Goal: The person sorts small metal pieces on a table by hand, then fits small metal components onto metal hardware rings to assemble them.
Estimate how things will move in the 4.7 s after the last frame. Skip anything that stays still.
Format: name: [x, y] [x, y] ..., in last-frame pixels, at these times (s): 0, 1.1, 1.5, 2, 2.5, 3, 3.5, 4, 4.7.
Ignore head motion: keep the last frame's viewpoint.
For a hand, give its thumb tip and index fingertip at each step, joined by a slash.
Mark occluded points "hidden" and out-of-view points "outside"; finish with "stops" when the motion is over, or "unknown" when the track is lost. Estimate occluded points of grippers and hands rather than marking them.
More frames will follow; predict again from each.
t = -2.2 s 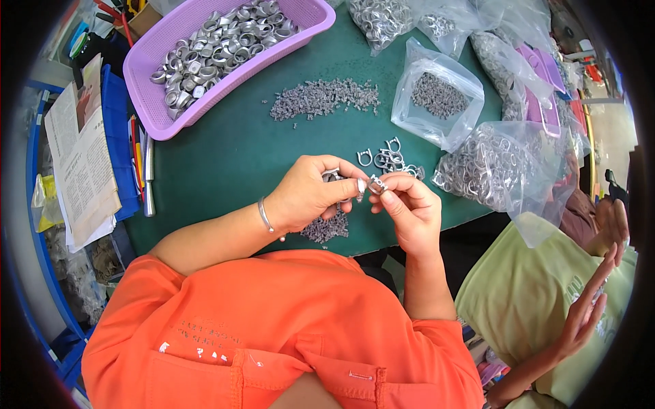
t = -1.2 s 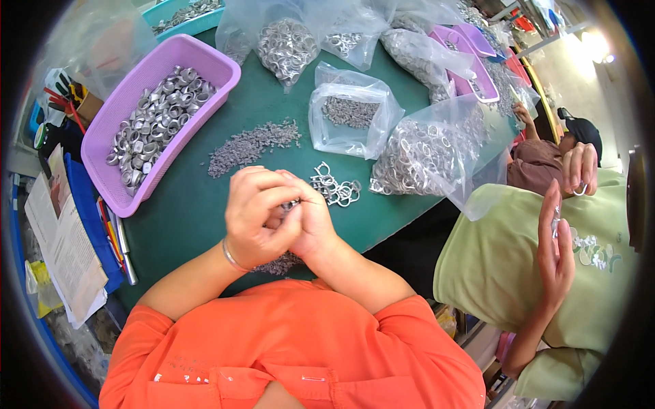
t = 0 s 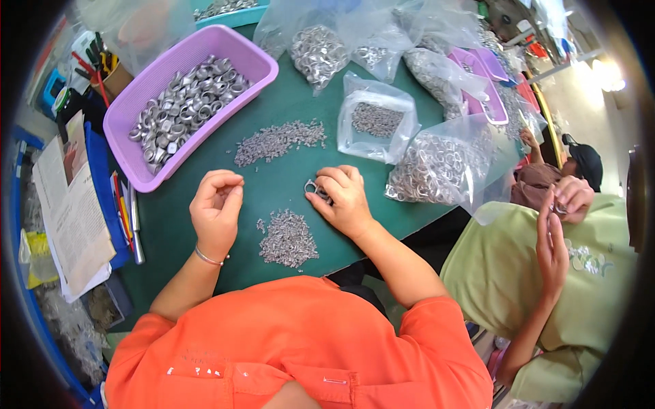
handful of silver rings: [323, 193] [352, 194] [318, 221] [338, 214] [348, 205] [362, 200] [517, 166] [478, 223] hidden
small cluster of silver rings: [315, 189] [355, 193] [322, 221] [341, 218] [351, 205] [362, 201] [516, 167] [477, 224] hidden
right hand: [312, 196]/[317, 181] [340, 190]/[343, 185] [316, 228]/[313, 216] [330, 230]/[331, 208] [346, 216]/[334, 200] [355, 194]/[359, 189] [528, 138]/[521, 137] [460, 209]/[503, 203] [434, 169]/[420, 150]

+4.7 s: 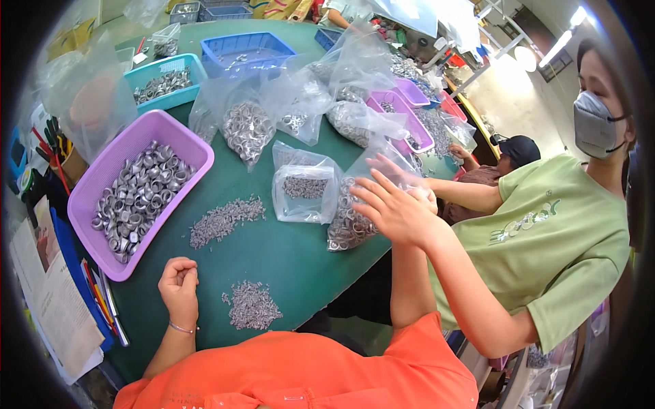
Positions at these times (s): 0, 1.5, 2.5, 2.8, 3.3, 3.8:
clear bag of silver rings: [353, 217] [350, 132] [328, 134] [346, 125] [322, 130] [325, 133]
right hand: [368, 216]/[352, 203] [358, 115]/[364, 111] [339, 110]/[343, 109] [374, 96]/[371, 109] [323, 117]/[339, 110] [336, 119]/[347, 113]

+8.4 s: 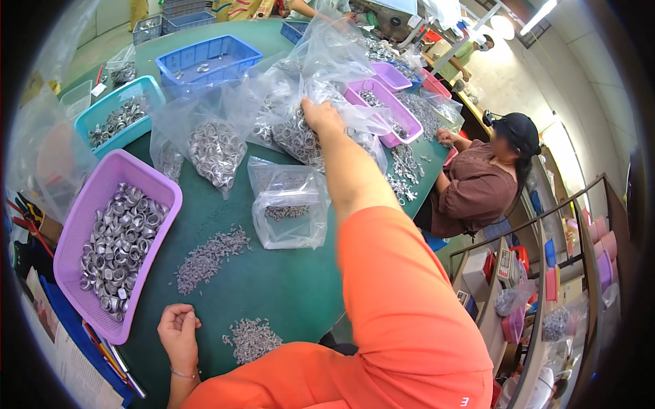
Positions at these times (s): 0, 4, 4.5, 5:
right hand: [304, 101]/[326, 106] [567, 362]/[579, 353] [361, 285]/[360, 277] [189, 391]/[163, 389]

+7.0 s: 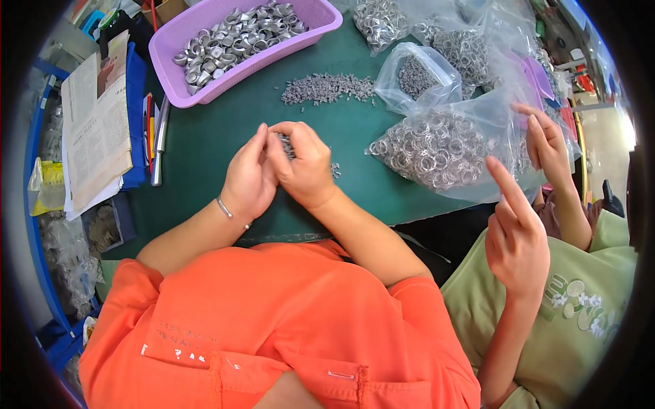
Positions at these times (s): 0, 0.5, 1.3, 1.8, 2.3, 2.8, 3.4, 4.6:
heap of small grey pieces: [286, 148] [332, 120] [390, 90] hidden hidden hidden hidden hidden
clear bag of patterned rings: [435, 151] [435, 151] [435, 151] [440, 146] [450, 158] [438, 158] [470, 150] [461, 136]
few patterned silver rings: hidden hidden hidden hidden hidden [463, 138] [460, 142] [412, 166]
left hand: [258, 130]/[285, 126] [284, 123]/[306, 118] [387, 75]/[396, 79] [415, 73]/[418, 63] [441, 139]/[451, 128] [452, 137]/[449, 127] [450, 151]/[454, 142] [401, 174]/[405, 167]
right hand: [272, 137]/[275, 131] [274, 127]/[274, 123] [461, 203]/[452, 176] [482, 136]/[488, 134] [467, 152]/[473, 147] [455, 139]/[467, 131] [478, 164]/[492, 156] [413, 165]/[415, 157]

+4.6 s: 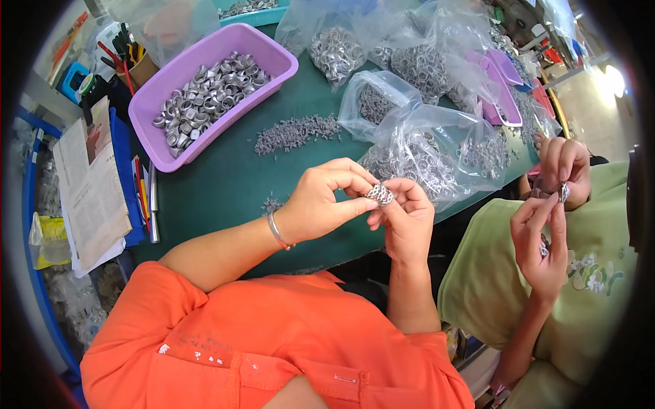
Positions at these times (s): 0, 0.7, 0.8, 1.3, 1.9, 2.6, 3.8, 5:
few patterned silver rings: [380, 194] [383, 200] [382, 201] [376, 202] [364, 190] [378, 192] [412, 188] [386, 199]
left hand: [370, 204]/[373, 197] [373, 196]/[374, 193] [370, 194]/[378, 188] [366, 189]/[374, 186] [358, 166]/[385, 167] [368, 179]/[394, 150] [398, 187]/[400, 186] [393, 200]/[400, 188]
right hand: [382, 192]/[383, 184] [388, 195]/[381, 185] [386, 197]/[379, 189] [377, 200]/[370, 194] [385, 201]/[383, 200] [372, 207]/[396, 181] [416, 184]/[418, 175] [421, 182]/[428, 175]

